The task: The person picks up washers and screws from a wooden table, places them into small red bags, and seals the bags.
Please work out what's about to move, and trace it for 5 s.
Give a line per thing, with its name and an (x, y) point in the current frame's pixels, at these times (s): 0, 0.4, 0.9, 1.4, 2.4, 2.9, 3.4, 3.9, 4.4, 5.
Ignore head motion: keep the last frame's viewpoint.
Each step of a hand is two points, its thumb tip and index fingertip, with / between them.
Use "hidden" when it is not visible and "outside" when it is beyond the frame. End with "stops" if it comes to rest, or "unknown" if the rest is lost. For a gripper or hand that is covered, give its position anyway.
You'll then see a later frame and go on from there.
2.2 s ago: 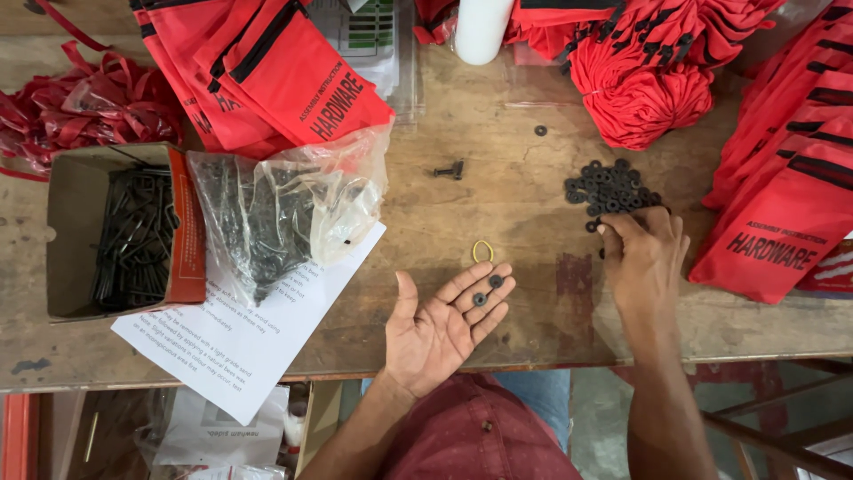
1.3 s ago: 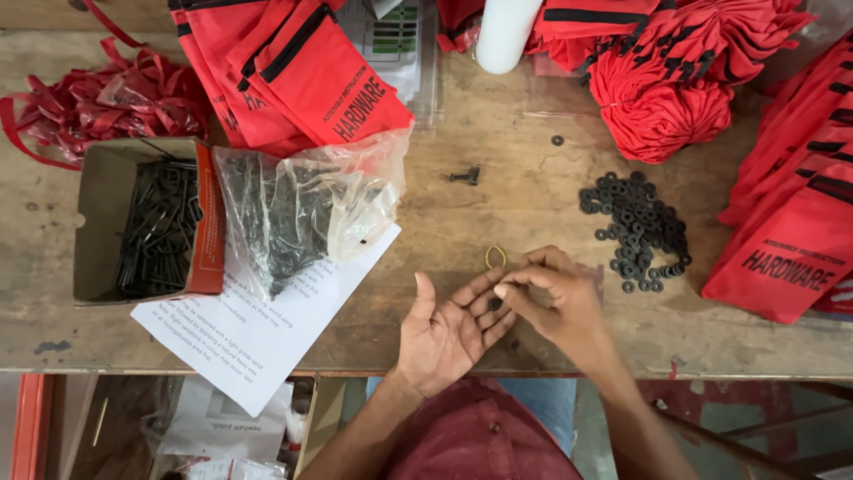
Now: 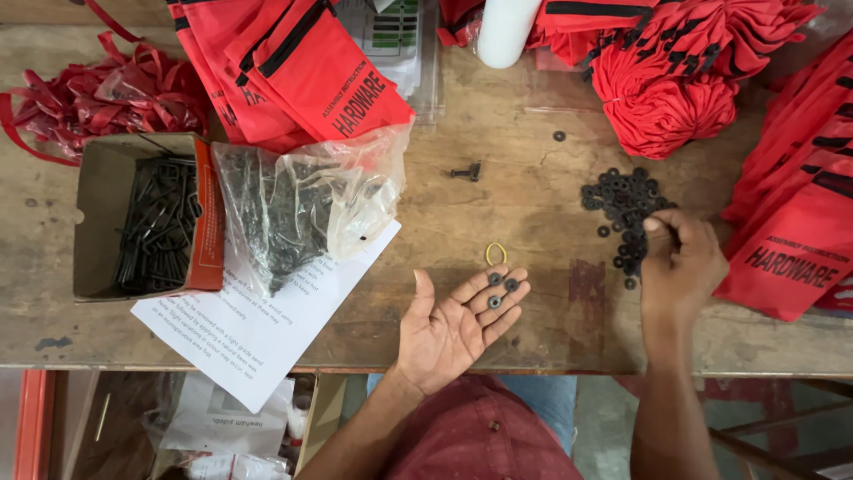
right hand: (649, 228)/(652, 223) (494, 296)/(494, 281) (602, 248)/(603, 233) (633, 227)/(639, 218) (587, 265)/(572, 247) (598, 280)/(567, 244) (579, 287)/(566, 261) (538, 307)/(526, 300) (538, 295)/(530, 302) (579, 335)/(555, 290)

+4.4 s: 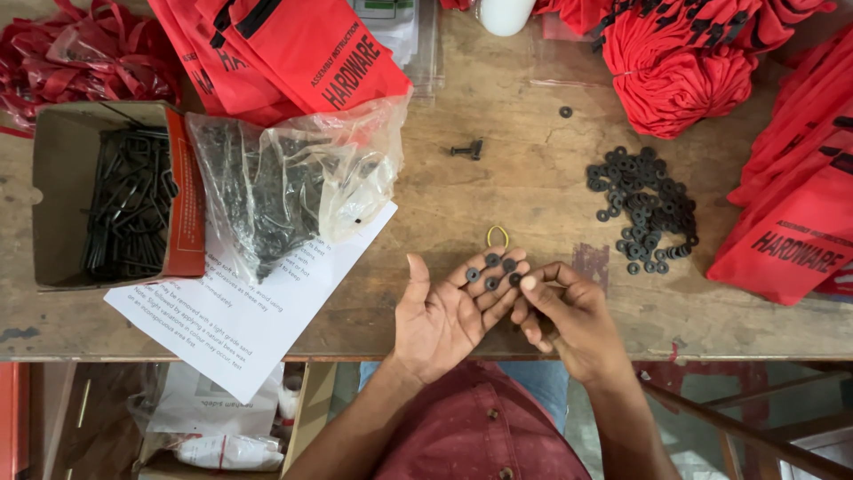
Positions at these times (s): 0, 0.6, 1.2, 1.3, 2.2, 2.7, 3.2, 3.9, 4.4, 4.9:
right hand: (536, 280)/(527, 287) (579, 323)/(554, 275) (620, 353)/(553, 271) (642, 337)/(552, 271) (703, 299)/(548, 276) (646, 295)/(605, 257) (538, 310)/(531, 292) (560, 298)/(549, 283) (490, 318)/(492, 304) (448, 318)/(441, 291)

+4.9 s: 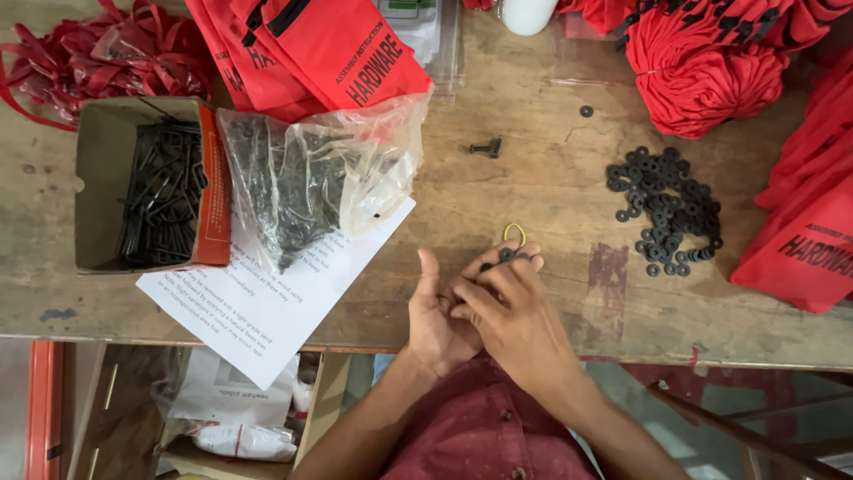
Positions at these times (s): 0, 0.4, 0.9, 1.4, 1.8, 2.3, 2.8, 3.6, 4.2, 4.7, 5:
handful of black washers: (505, 260) (501, 273) stops
left hand: (414, 249)/(512, 244) (408, 248)/(509, 240) (409, 249)/(511, 243) (407, 248)/(509, 242) (405, 247)/(506, 239) (403, 245)/(509, 236) (398, 248)/(506, 238) stops
right hand: (464, 313)/(457, 286) (655, 249)/(682, 222) (678, 244)/(682, 237) (700, 247)/(701, 233) (539, 300)/(557, 262) (495, 303)/(501, 271) (578, 315)/(583, 305) (497, 350)/(473, 314) (527, 341)/(513, 297) (523, 332)/(508, 287) (510, 327)/(490, 278)

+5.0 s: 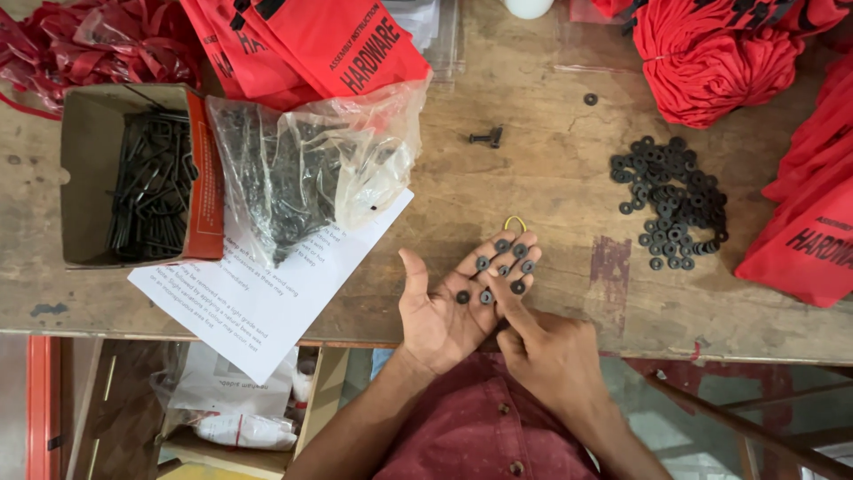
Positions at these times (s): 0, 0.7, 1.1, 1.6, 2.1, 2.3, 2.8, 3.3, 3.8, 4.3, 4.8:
handful of black washers: (501, 271) (498, 269) (498, 270) (499, 272) (500, 272) (501, 272) (502, 270) (520, 280) (521, 276) (530, 282) (531, 282)
red hardware zipper pouch: (341, 41) (341, 41) (341, 41) (341, 41) (341, 41) (341, 41) (341, 41) (341, 41) (341, 41) (345, 29) outside
left hand: (395, 247)/(510, 233) (392, 248)/(508, 234) (395, 246)/(506, 234) (395, 246)/(510, 236) (397, 245)/(512, 235) (398, 244)/(512, 235) (407, 243)/(512, 235) (489, 250)/(532, 267) (490, 231)/(526, 220) (306, 25)/outside outside
right hand: (513, 323)/(493, 273) (515, 325)/(503, 271) (533, 323)/(535, 266) (528, 311)/(520, 252) (562, 311)/(590, 261) (600, 305)/(629, 268) (602, 273)/(561, 241) (559, 247)/(519, 227) (548, 248)/(518, 241) (560, 242)/(512, 250) (565, 243)/(509, 250)

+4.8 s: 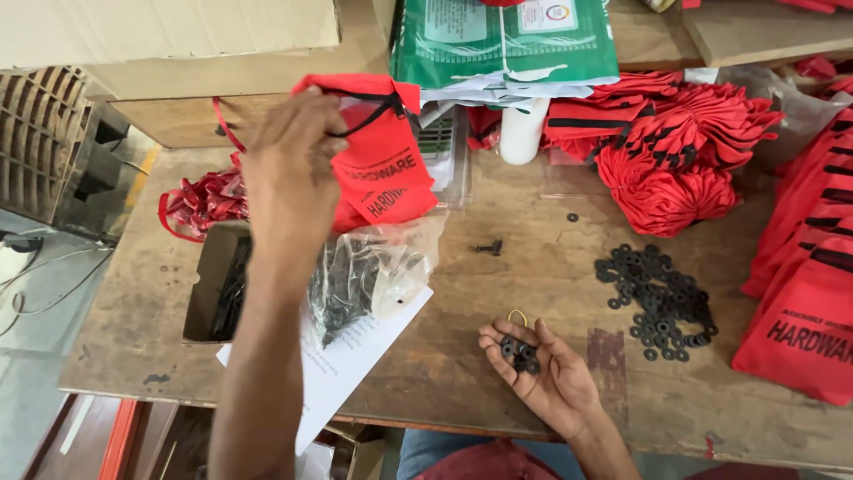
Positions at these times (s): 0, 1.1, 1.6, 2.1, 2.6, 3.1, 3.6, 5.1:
handful of black washers: (520, 355) (581, 349) hidden hidden hidden hidden hidden hidden
red hardware zipper pouch: (371, 140) (515, 355) (515, 349) (525, 327) (631, 367) (824, 338) stops
pile of black washers: (658, 297) (658, 297) (658, 297) (658, 297) (658, 297) (658, 297) (643, 266) (552, 269)
left hand: (327, 136)/(331, 123) (521, 336)/(548, 336) (516, 334)/(542, 334) (510, 333)/(533, 315) (638, 369)/(645, 353) (560, 361)/(566, 351) (521, 363)/(530, 357) (527, 363)/(531, 352)
right hand: (546, 322)/(500, 327) (602, 302)/(576, 325) (578, 275)/(518, 310) (559, 339)/(554, 307) (654, 391)/(659, 367) (839, 368)/outside (676, 265)/(731, 248) (634, 244)/(673, 225)

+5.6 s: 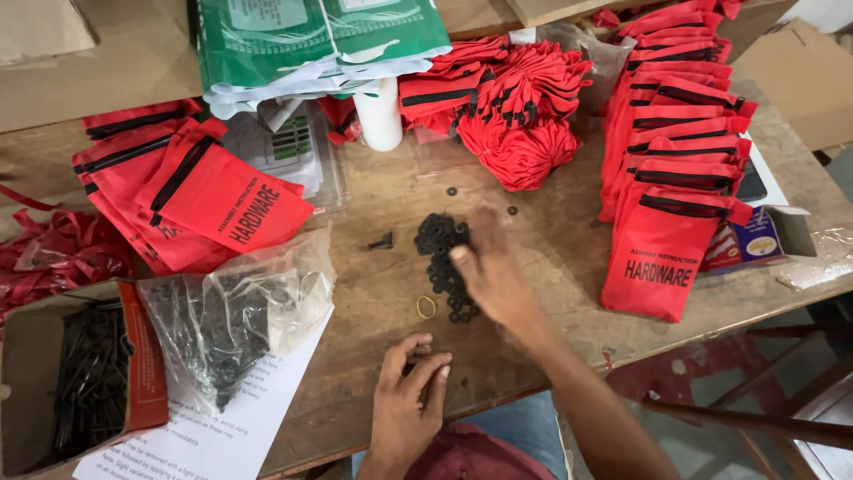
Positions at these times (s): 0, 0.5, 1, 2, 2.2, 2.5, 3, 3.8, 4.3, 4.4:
black washer: hidden hidden hidden (465, 313) (465, 313) (465, 312) (448, 325) (418, 349) (412, 351) (410, 354)
left hand: (445, 370)/(446, 356) (446, 371)/(447, 358) (442, 372)/(445, 355) (393, 362)/(430, 341) (388, 363)/(435, 346) (373, 360)/(429, 340) (365, 358)/(433, 341) (353, 363)/(428, 339) (356, 361)/(426, 341) (379, 358)/(426, 346)
right hand: (460, 247)/(480, 208) (441, 268)/(463, 222) (478, 325)/(517, 273) (464, 346)/(466, 336) (452, 375)/(445, 361) (470, 322)/(472, 305) (441, 353)/(441, 340) (456, 317)/(462, 300) (469, 315)/(467, 301) (468, 316)/(467, 303)

